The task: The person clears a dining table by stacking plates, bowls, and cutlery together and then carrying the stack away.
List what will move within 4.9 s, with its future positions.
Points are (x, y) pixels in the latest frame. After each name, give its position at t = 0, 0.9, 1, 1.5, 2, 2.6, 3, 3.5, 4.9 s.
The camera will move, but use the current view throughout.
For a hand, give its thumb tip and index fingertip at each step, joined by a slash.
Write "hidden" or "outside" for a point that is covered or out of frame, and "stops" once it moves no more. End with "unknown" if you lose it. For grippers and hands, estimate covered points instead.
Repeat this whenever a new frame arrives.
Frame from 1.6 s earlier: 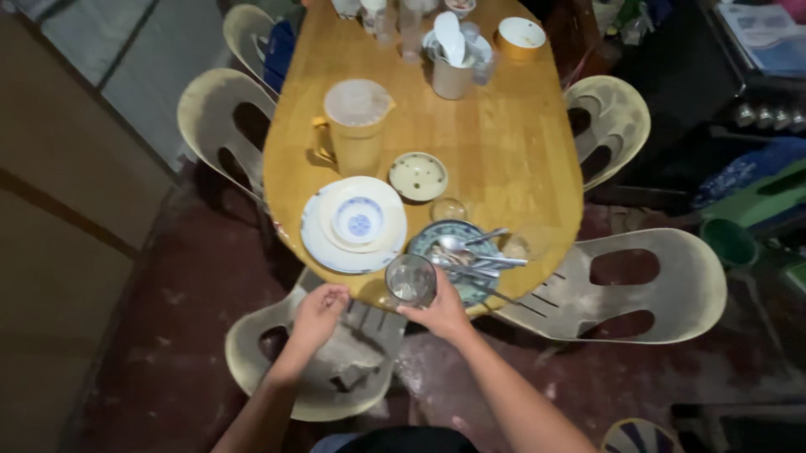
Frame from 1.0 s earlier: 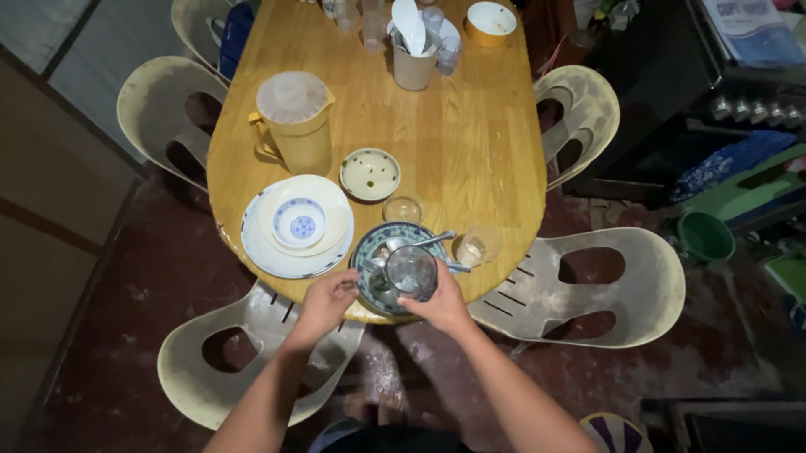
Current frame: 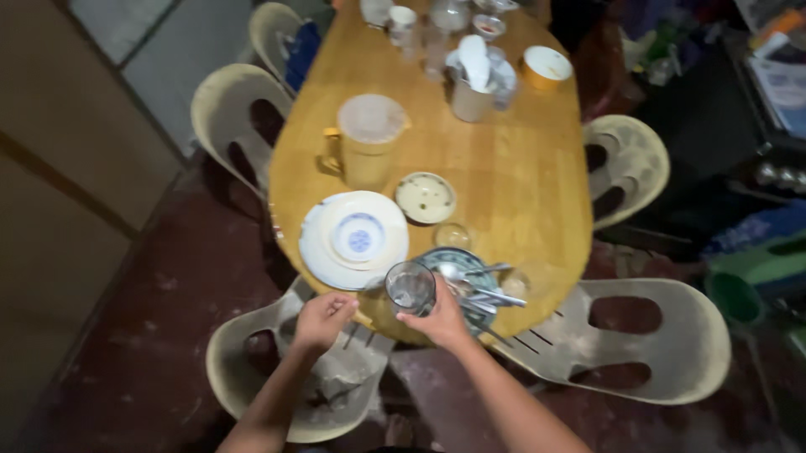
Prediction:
dark glass tumbler: (411, 287) (53, 210) (40, 181) (82, 52) outside outside outside outside outside
left hand: (353, 305)/(354, 303) (56, 276)/(60, 266) (51, 252)/(55, 242) (95, 115)/(105, 117) (201, 24)/(210, 26) outside outside outside (399, 44)/(410, 47)
right hand: (399, 316)/(420, 270) (111, 252)/(138, 208) (102, 230)/(127, 186) (125, 115)/(152, 84) (209, 32)/(244, 18) (292, 2)/outside outside outside (387, 43)/(400, 56)

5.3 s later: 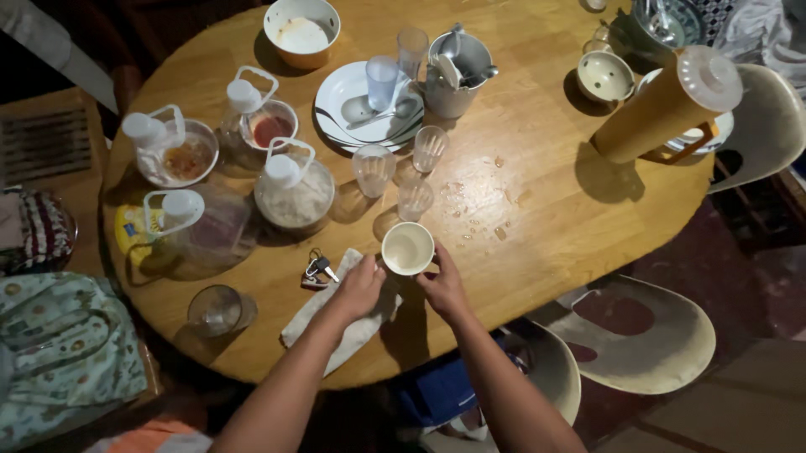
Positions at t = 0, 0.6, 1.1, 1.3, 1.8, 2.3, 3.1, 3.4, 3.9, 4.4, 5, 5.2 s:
white mug: (407, 250) (455, 257) (482, 231) (488, 230) (493, 222) stops
clear plastic cup: (414, 199) (414, 199) (414, 199) (414, 199) (414, 199) (401, 206) (383, 211) (384, 220) (390, 218) (394, 217) (398, 218) (407, 216)
clear plastic cup: (428, 148) (428, 148) (428, 148) (428, 148) (428, 148) (428, 148) (427, 160) (416, 189) (398, 201) (397, 216) (398, 223) (406, 221)
clear ribbed plastic cup: (371, 170) (371, 170) (371, 170) (371, 170) (371, 170) (371, 170) (371, 170) (371, 170) (371, 170) (371, 170) (383, 153) (380, 152)
left hand: (382, 269)/(374, 267) (423, 279)/(415, 281) (451, 258)/(442, 261) (451, 261)/(441, 258) (387, 241)/(381, 229) (402, 229)/(387, 192) (389, 237)/(371, 204) (390, 245)/(371, 212) (399, 242)/(383, 210) (402, 242)/(382, 208) (389, 185)/(365, 141) (388, 179)/(366, 133)
right hand: (413, 271)/(425, 238) (453, 281)/(466, 250) (480, 256)/(487, 230) (490, 252)/(498, 227) (408, 218)/(434, 193) (402, 234)/(412, 201) (437, 171)/(436, 169) (433, 215)/(430, 207) (417, 222)/(411, 215) (413, 235)/(406, 226) (395, 246)/(421, 203) (402, 244)/(429, 204)

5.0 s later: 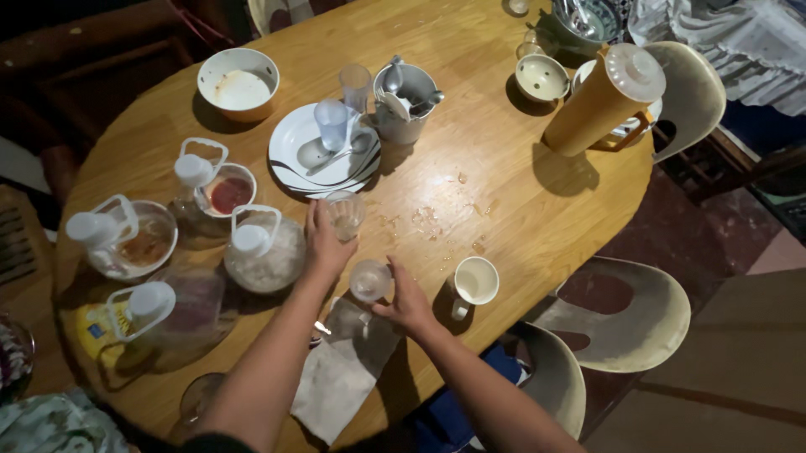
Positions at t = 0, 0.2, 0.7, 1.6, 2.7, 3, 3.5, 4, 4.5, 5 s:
clear plastic cup: (370, 284) (379, 281) (403, 270) hidden hidden hidden hidden hidden hidden hidden
clear plastic cup: (370, 281) (379, 277) (404, 264) (375, 279) (384, 260) (382, 261) (380, 256) (377, 249) (376, 236) (382, 241)
clear ribbed plastic cup: (343, 215) (338, 216) (342, 258) (372, 289) hidden hidden hidden hidden hidden hidden
metal spoon: (343, 152) (343, 152) (343, 152) (343, 152) (343, 152) (343, 152) (336, 151) (335, 155) (324, 143) (335, 215)
left hand: (355, 240)/(321, 200) (353, 234)/(321, 191) (354, 271)/(324, 227) (380, 297)/(359, 254) (322, 207)/(319, 190) (318, 185)/(315, 167) (317, 187)/(319, 177) (313, 183)/(312, 180) (316, 184)/(312, 186) (304, 228)/(300, 224)
right hand: (371, 306)/(391, 255) (379, 302)/(400, 255) (389, 285)/(420, 248) (370, 303)/(394, 254) (379, 278)/(391, 247) (378, 283)/(398, 248) (374, 278)/(389, 243) (377, 274)/(387, 236) (369, 262)/(386, 220) (375, 268)/(387, 224)

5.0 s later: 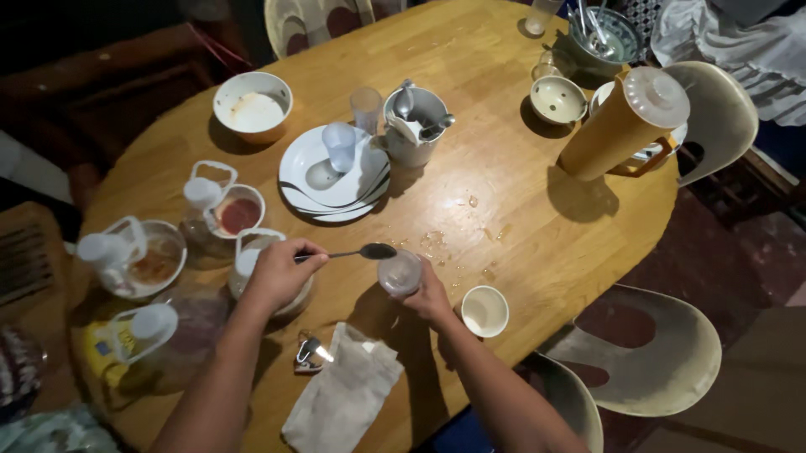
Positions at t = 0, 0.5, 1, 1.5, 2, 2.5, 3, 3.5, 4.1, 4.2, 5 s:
clear plastic cup: (401, 273) (451, 331) (712, 420) (766, 328) (798, 207) outside outside (757, 16) outside outside outside
metal spoon: (353, 253) (406, 301) (719, 422) (751, 319) outside outside outside outside outside outside hidden
left hand: (323, 258)/(319, 254) (348, 306)/(348, 304) (579, 384)/(576, 388) (629, 325)/(624, 317) (695, 218)/(692, 214) (771, 152)/(762, 151) (764, 75)/(756, 76) (734, 25)/(724, 27) (676, 30)/(671, 15) (653, 34)/(647, 21) (577, 52)/(566, 54)
right hand: (393, 299)/(407, 255) (430, 355)/(445, 296) (660, 439)/(654, 367) (716, 358)/(699, 299) (756, 243)/(736, 204) outside outside/(805, 107) (744, 58)/(712, 37) (678, 32)/(643, 24) (665, 30)/(631, 22) (571, 10)/(543, 7)

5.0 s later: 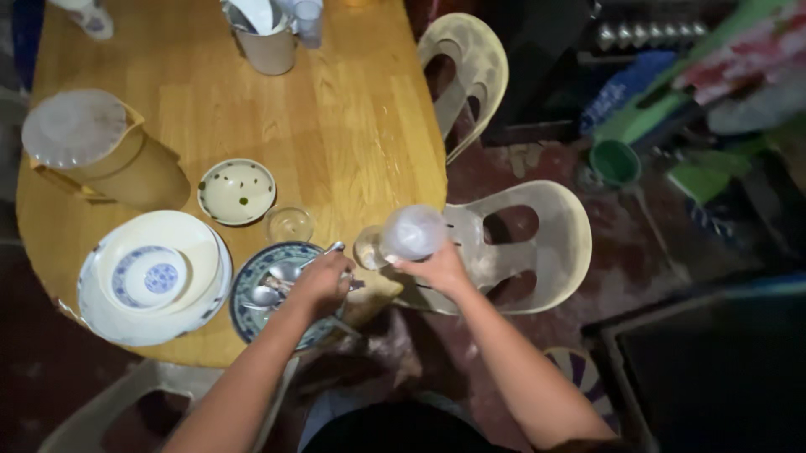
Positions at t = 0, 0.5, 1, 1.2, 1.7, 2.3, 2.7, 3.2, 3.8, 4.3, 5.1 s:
clear plastic cup: (414, 234) (388, 237) (383, 233) stops
orange and white bowl: outside outside outside outside outside outside outside outside outside outside (362, 14)
left hand: (348, 282)/(352, 268) (388, 250)/(384, 235) (366, 256)/(351, 231) (393, 252)/(378, 237) (571, 225)/(562, 213) (581, 146)/(568, 137) (582, 66)/(576, 72) (532, 66)/(529, 74) (455, 44)/(453, 50) (397, 31)/(393, 34) (378, 45)/(376, 56)
right hand: (395, 264)/(412, 226) (395, 223)/(380, 226) (412, 236)/(402, 222) (453, 228)/(437, 229) (628, 224)/(612, 207) (637, 128)/(622, 118) (608, 56)/(590, 53) (549, 17)/(532, 18) (461, 13)/(451, 16) outside/(389, 6) (372, 18)/(378, 28)

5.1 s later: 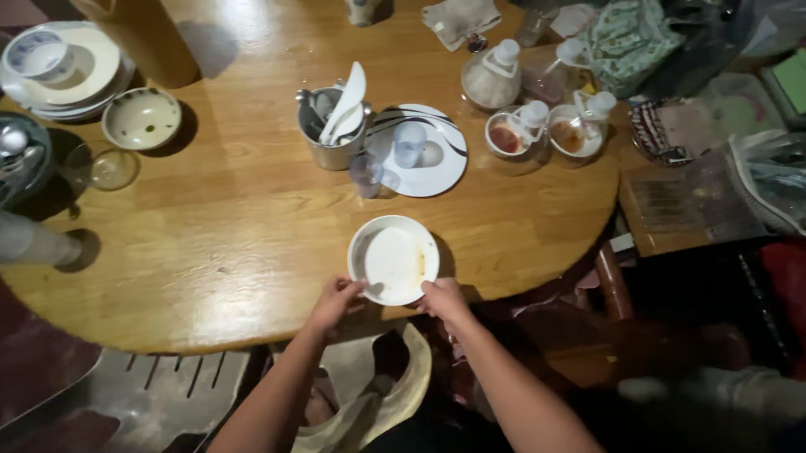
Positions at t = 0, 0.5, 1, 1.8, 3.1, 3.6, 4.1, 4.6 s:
orange and white bowl: (393, 260) (318, 264) (309, 270) (293, 258) stops
white plate with black stripes: (417, 150) (417, 150) (434, 172) (434, 234) stops
bluish plastic cup: (409, 143) (409, 143) (409, 143) (409, 143) (283, 308) (314, 286) (403, 208) (430, 153)
left hand: (361, 281)/(357, 280) (300, 297)/(298, 297) (287, 301)/(278, 299) (366, 312)/(365, 311) (289, 340)/(271, 298) (320, 317)/(299, 275) (349, 269)/(332, 244) (348, 220)/(334, 199)
right hand: (423, 283)/(415, 292) (430, 220)/(426, 229) (443, 219)/(441, 222) (451, 299)/(447, 302) (281, 331)/(301, 276) (310, 309)/(328, 261) (391, 230)/(413, 193) (416, 164)/(442, 137)

